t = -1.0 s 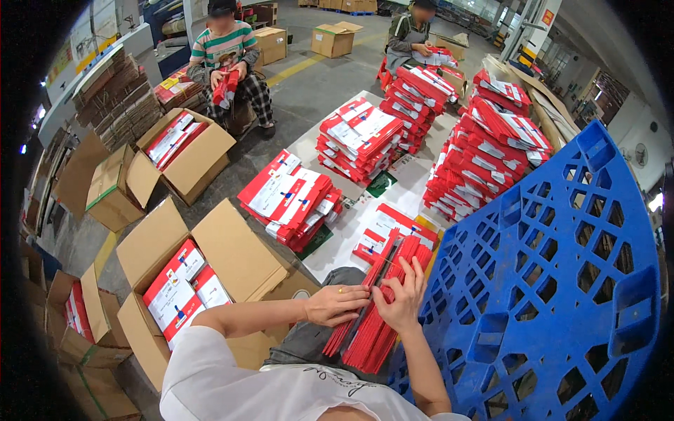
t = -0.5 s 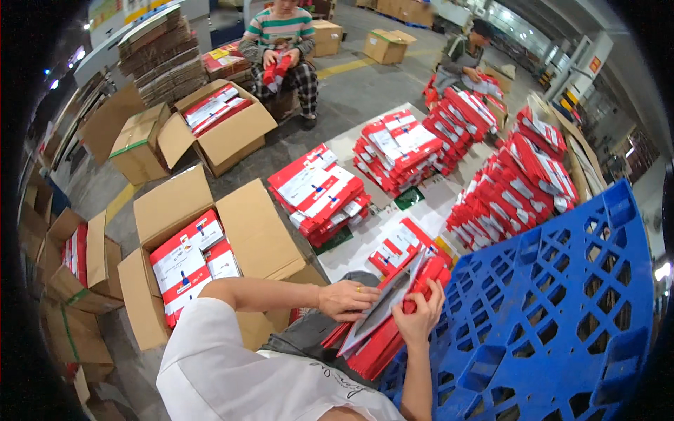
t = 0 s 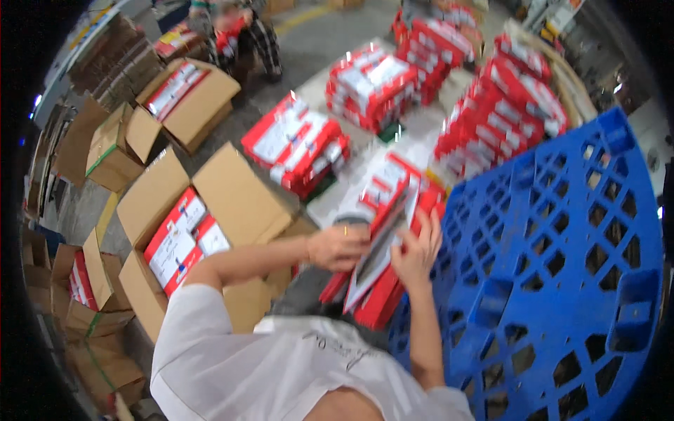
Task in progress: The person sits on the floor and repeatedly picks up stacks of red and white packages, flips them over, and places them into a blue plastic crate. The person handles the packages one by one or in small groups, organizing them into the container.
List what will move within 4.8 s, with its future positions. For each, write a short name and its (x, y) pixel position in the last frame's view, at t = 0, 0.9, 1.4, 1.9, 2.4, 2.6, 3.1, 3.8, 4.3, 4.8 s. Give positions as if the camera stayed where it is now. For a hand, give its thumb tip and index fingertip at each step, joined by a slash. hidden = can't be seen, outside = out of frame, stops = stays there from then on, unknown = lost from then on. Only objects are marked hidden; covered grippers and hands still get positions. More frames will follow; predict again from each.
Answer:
stack of red and white flat cartons: (385, 258) (388, 259) (376, 250) (372, 248) (334, 207) (312, 238) (302, 217) (177, 243) (199, 253) (187, 245)
left hand: (355, 262)/(368, 250) (367, 267)/(379, 249) (375, 268)/(369, 215) (358, 238)/(345, 215) (270, 238)/(275, 221) (245, 228)/(268, 223) (248, 233)/(248, 212) (156, 275)/(155, 264) (178, 278)/(171, 279) (169, 273)/(154, 270)
right hand: (399, 244)/(400, 232) (402, 241)/(398, 215) (423, 243)/(418, 219) (396, 252)/(388, 248) (402, 208)/(405, 190) (356, 223)/(360, 212) (365, 204)/(367, 190) (198, 204)/(201, 182) (216, 240)/(218, 208) (213, 249)/(213, 221)

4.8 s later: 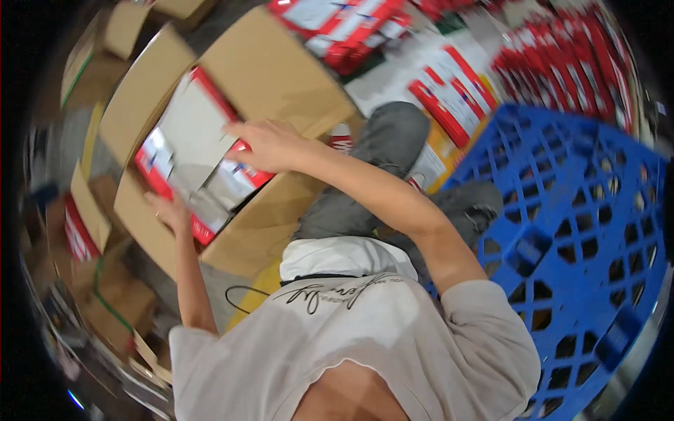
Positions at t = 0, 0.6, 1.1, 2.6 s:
bundle of red and white flat cartons: (451, 97) (449, 113) (447, 114) (417, 44)
bundle of red and white flat cartons: hidden (476, 85) (476, 85) (468, 101)
left hand: (174, 177)/(155, 178) (445, 119)/(430, 118) (447, 116)/(437, 119) (430, 42)/(418, 24)
right hand: (243, 149)/(242, 109) (456, 145)/(465, 150) (463, 147)/(458, 153) (479, 101)/(490, 96)

